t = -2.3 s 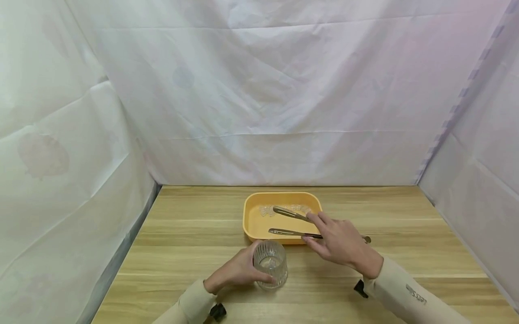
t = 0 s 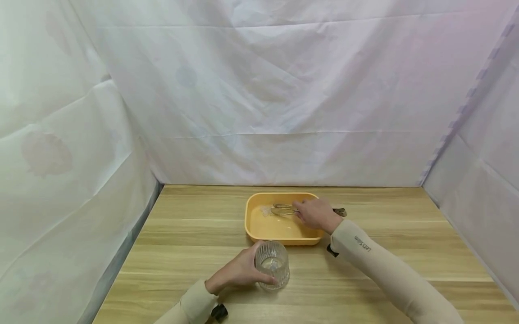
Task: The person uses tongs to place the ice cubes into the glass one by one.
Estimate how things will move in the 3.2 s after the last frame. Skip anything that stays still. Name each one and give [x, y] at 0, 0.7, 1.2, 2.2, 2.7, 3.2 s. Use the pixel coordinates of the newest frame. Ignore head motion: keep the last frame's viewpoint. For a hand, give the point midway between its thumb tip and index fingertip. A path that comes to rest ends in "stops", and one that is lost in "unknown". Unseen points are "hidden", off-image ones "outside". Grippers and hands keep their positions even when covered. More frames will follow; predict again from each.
metal tongs: [295, 210] [296, 210] [302, 210] [311, 207] [311, 208] [304, 221]
clear ice cube: [275, 210] [276, 210] [278, 207] [286, 203] [284, 204] [273, 218]
right hand: [297, 215] [300, 216] [305, 215] [313, 211] [315, 215] [309, 228]

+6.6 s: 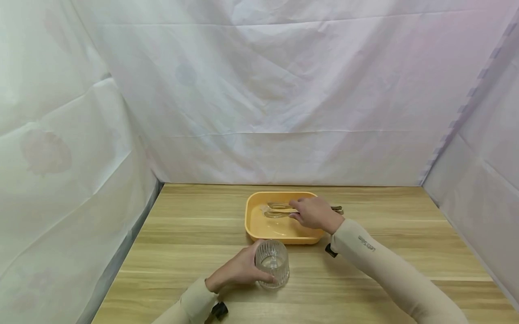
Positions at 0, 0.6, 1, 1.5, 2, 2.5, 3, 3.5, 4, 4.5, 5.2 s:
metal tongs: [292, 211] [289, 211] [289, 211] [291, 214] [291, 214] [292, 213] [297, 212] [299, 212] [303, 213] [304, 222] [301, 236]
clear ice cube: [269, 211] [269, 211] [269, 211] [271, 213] [271, 213] [270, 211] [273, 210] [273, 210] [274, 210] [273, 219] [270, 236]
right hand: [291, 214] [288, 215] [291, 217] [293, 219] [293, 219] [295, 219] [300, 219] [303, 219] [307, 221] [309, 228] [307, 243]

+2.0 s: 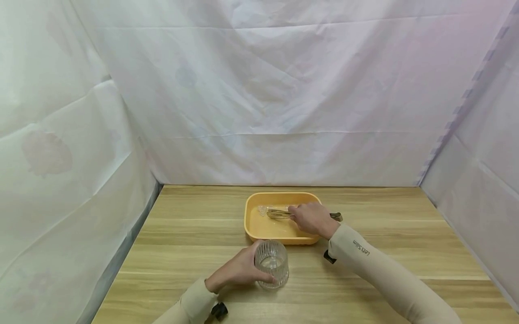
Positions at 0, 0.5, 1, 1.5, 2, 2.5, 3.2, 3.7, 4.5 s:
metal tongs: [290, 214] [291, 213] [296, 212] [298, 212] [301, 213] [303, 221] [300, 236] stops
clear ice cube: [270, 213] [269, 211] [272, 210] [272, 209] [273, 209] [272, 218] [269, 235] [271, 239] hidden
right hand: [292, 219] [294, 219] [299, 219] [302, 219] [306, 221] [308, 228] [306, 242] stops

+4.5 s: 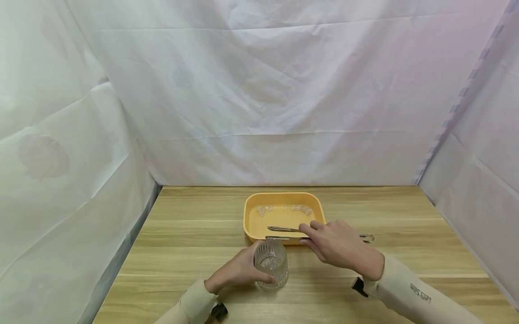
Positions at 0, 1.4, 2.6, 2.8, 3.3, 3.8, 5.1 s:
metal tongs: [300, 234] [296, 210] [287, 207] [286, 207] [286, 209] [288, 211] [301, 210]
right hand: [305, 241] [298, 216] [287, 212] [287, 213] [289, 215] [291, 217] [306, 217]

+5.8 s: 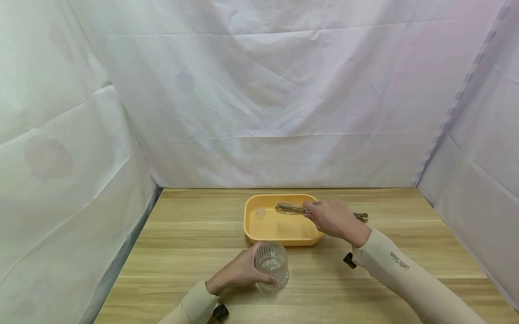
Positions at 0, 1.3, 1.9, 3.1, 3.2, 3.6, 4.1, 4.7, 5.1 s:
metal tongs: [304, 211] [308, 222] [307, 231] [305, 237] [305, 237] [305, 236] [304, 236] [304, 229] [298, 219]
clear ice cube: [279, 208] [278, 220] [276, 230] [274, 239] [274, 240] hidden hidden hidden hidden
right hand: [309, 217] [313, 230] [312, 239] [310, 245] [310, 245] [310, 245] [310, 244] [310, 236] [300, 225]

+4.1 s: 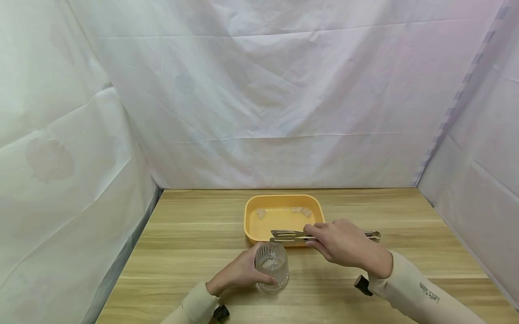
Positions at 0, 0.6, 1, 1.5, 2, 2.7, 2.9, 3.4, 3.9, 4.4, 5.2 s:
metal tongs: [304, 236] [304, 229] [298, 220] [288, 215] [283, 214] [280, 214] [278, 214] [277, 215] [281, 215] [288, 213] [296, 212]
clear ice cube: [262, 214] [262, 214] [262, 214] [262, 214] [262, 214] [262, 214] [262, 214] [260, 216] [263, 215] [268, 214] [274, 211]
right hand: [309, 244] [310, 236] [300, 226] [291, 221] [284, 218] [280, 218] [280, 219] [281, 220] [285, 221] [292, 220] [300, 219]

